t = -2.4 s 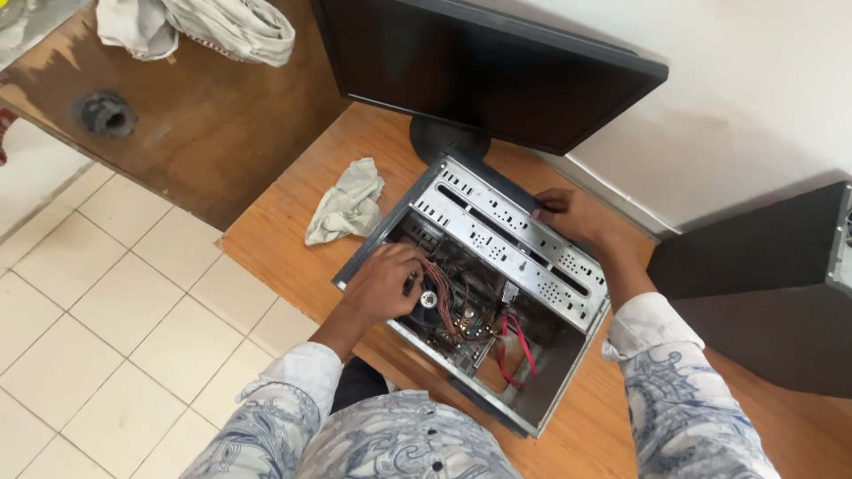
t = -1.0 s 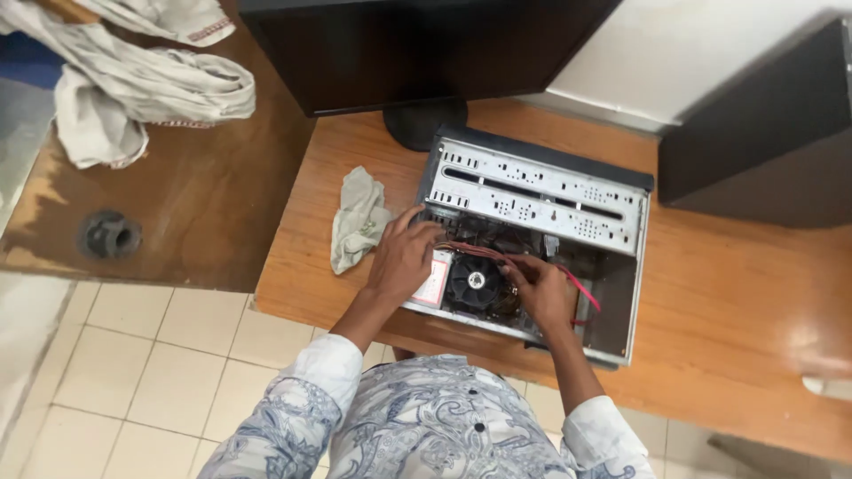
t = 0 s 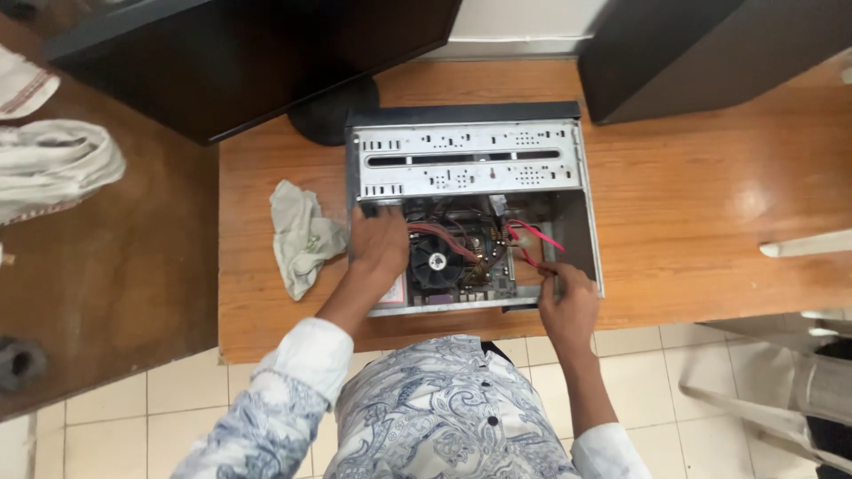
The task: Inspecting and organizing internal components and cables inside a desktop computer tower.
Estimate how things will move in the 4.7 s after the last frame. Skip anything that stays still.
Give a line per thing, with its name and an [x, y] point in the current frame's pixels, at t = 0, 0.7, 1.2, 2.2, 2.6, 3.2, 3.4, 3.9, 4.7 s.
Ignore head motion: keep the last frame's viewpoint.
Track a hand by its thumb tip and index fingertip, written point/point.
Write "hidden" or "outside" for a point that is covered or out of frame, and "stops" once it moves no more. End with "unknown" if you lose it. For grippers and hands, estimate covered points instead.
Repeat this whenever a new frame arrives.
multicolored power cable bundle: [442, 236] [411, 233] [417, 244] [397, 240] [397, 239] [396, 240] [383, 236] [390, 236] [394, 240]
red SATA cables: [532, 242] [530, 243] [527, 248] [523, 250] [522, 248] [517, 249] [507, 243] [510, 245] [517, 246]
left hand: [394, 233]/[395, 222] [470, 264]/[478, 267] [486, 277]/[483, 278] [476, 281]/[472, 281] [474, 285]/[474, 283] [470, 286]/[467, 284] [459, 275]/[456, 276] [464, 279]/[463, 276] [480, 282]/[475, 280]
right hand: [548, 273]/[543, 266] [549, 279]/[544, 271] [547, 283]/[543, 277] [545, 288]/[542, 283] [545, 288]/[543, 281] [539, 288]/[538, 281] [533, 285]/[532, 277] [529, 287]/[528, 278] [535, 287]/[531, 286]

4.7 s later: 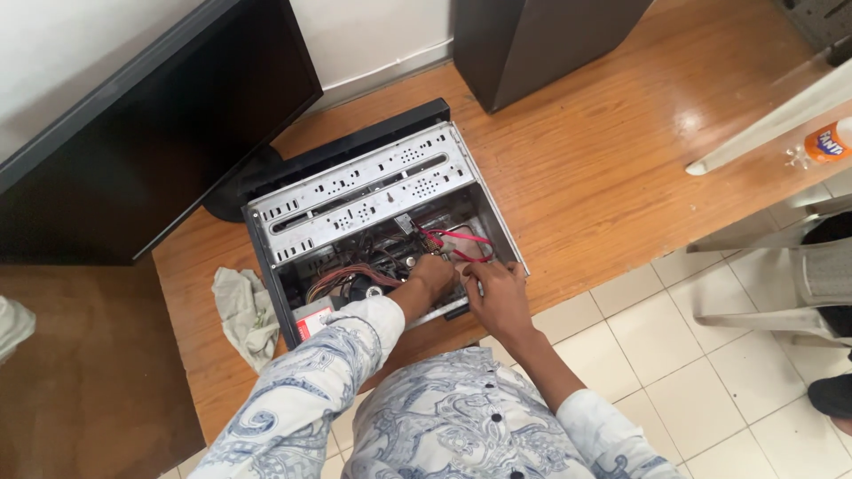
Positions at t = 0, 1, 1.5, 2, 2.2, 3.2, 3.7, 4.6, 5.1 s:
left hand: [445, 285]/[441, 284] [435, 289]/[430, 291] [437, 289]/[434, 291] [435, 295]/[431, 295] [430, 296]/[429, 295] [439, 290]/[436, 288] [431, 291]/[434, 288] [459, 289]/[450, 288] [446, 287]/[443, 285]
right hand: [470, 277]/[468, 277] [456, 267]/[459, 264] stops

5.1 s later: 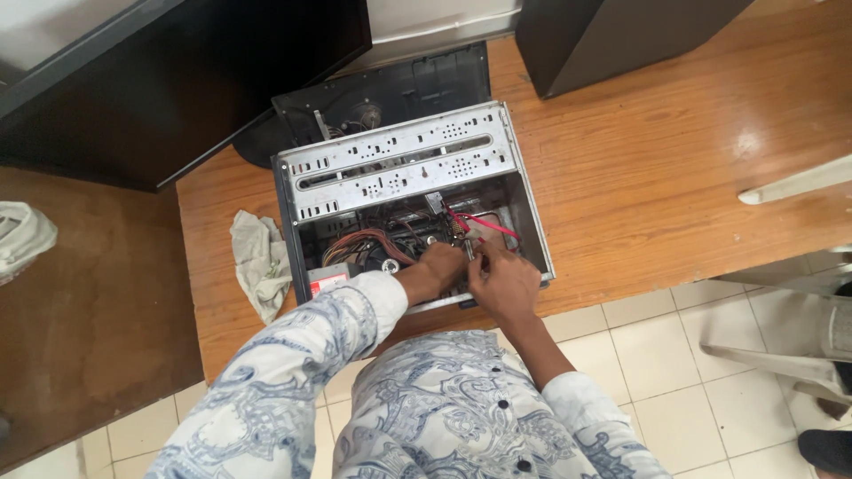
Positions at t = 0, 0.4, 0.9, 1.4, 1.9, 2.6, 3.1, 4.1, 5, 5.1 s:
multicolored power cable bundle: [371, 236] [372, 236] [375, 235] [386, 236] [388, 234] [386, 237] [385, 242] [385, 230] [380, 250] [381, 250]
left hand: [459, 275]/[455, 273] [456, 278]/[456, 274] [446, 265]/[447, 266] [335, 278]/[335, 255] [336, 304]/[327, 284] stops
right hand: [478, 255]/[481, 255] [477, 255]/[481, 255] [476, 260]/[482, 260] [446, 274]/[454, 264] [449, 278]/[456, 259] [450, 286]/[452, 274] [443, 295]/[449, 280] [451, 254]/[449, 240] [439, 276]/[433, 278] [432, 275]/[426, 272]

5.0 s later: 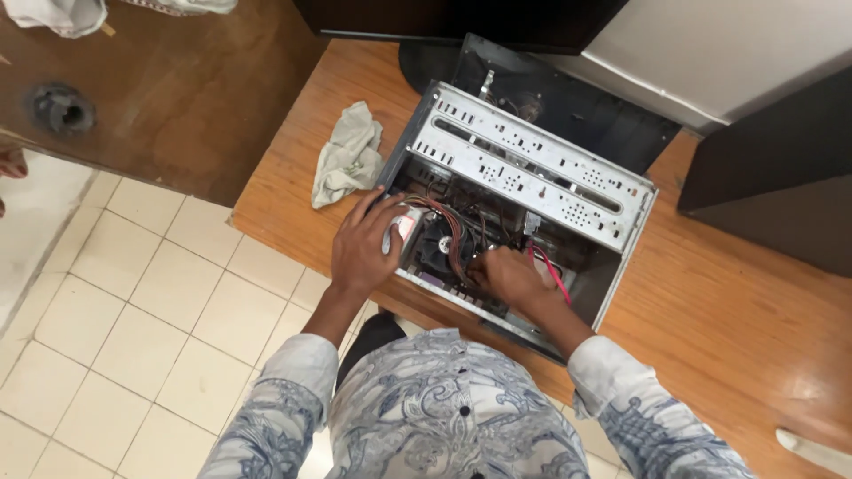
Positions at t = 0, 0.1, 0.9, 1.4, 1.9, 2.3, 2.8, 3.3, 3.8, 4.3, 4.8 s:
black computer front panel: [567, 109] [567, 109] [567, 109] [567, 109] [567, 109] [567, 109] [567, 109] [567, 109] [553, 99] [551, 104] [547, 119]
multicolored power cable bundle: [451, 221] [451, 221] [446, 225] [449, 220] [448, 245] [440, 248] [430, 248] [436, 249] [436, 249] [436, 246] [441, 245]
red SATA cables: [550, 270] [550, 270] [550, 270] [550, 270] [535, 253] [531, 267] [527, 254] [520, 256] [544, 275] stops
left hand: [392, 227]/[404, 211] [393, 226]/[403, 210] [393, 228]/[403, 212] [390, 231]/[403, 213] [428, 233]/[439, 217] [432, 243]/[441, 227] [418, 246]/[439, 239] [425, 241]/[442, 239] [429, 241]/[441, 237] stops
right hand: [480, 280]/[473, 277] [475, 274]/[470, 269] [462, 285]/[466, 279] [470, 284]/[481, 283] [496, 277]/[502, 258] [539, 286]/[542, 265] [516, 257]/[522, 238] [512, 262]/[516, 241] [584, 102]/[612, 72] [594, 111]/[590, 99] [588, 132]/[587, 120]

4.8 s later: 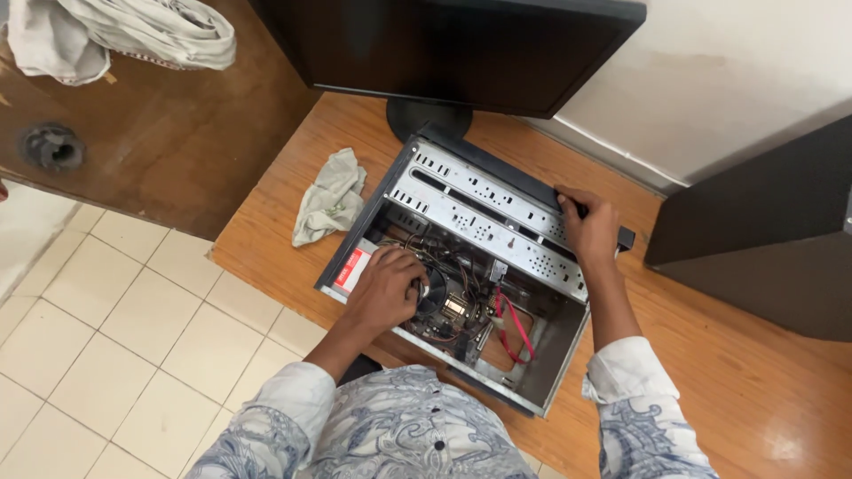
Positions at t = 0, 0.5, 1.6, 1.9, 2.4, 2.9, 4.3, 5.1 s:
right hand: [562, 197]/[561, 186] [557, 196]/[565, 179] [551, 203]/[553, 185] [559, 230]/[563, 184] [559, 222]/[561, 190] [557, 226]/[555, 191] stops

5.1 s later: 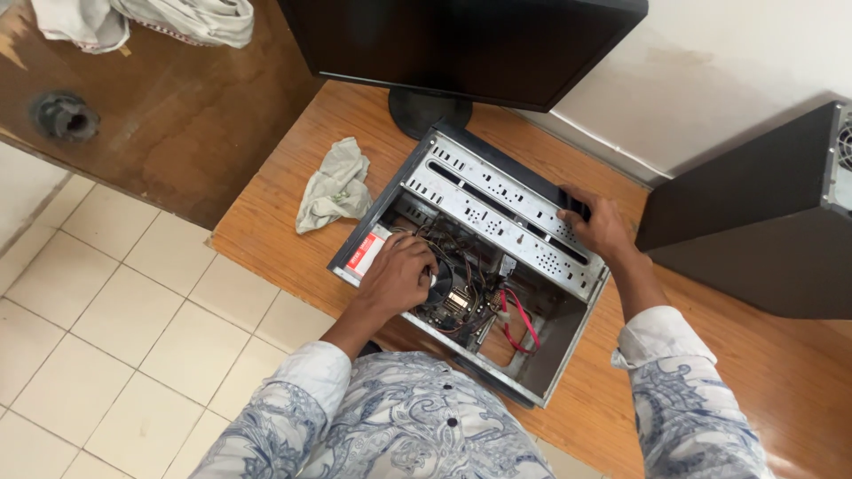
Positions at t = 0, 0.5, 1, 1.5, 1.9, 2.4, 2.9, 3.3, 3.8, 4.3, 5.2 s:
black computer front panel: [531, 177] [532, 178] [531, 179] [533, 175] [535, 176] [537, 172] [537, 167] [536, 163] [542, 158] [539, 158] [534, 153]
right hand: [560, 214]/[563, 185] [560, 216]/[561, 187] [559, 216]/[563, 185] [563, 206]/[567, 187] [564, 205]/[569, 188] [562, 204]/[571, 185] [568, 201]/[574, 177] [565, 201]/[577, 173] [576, 193]/[589, 160] [579, 179]/[584, 150] [569, 170]/[567, 144]

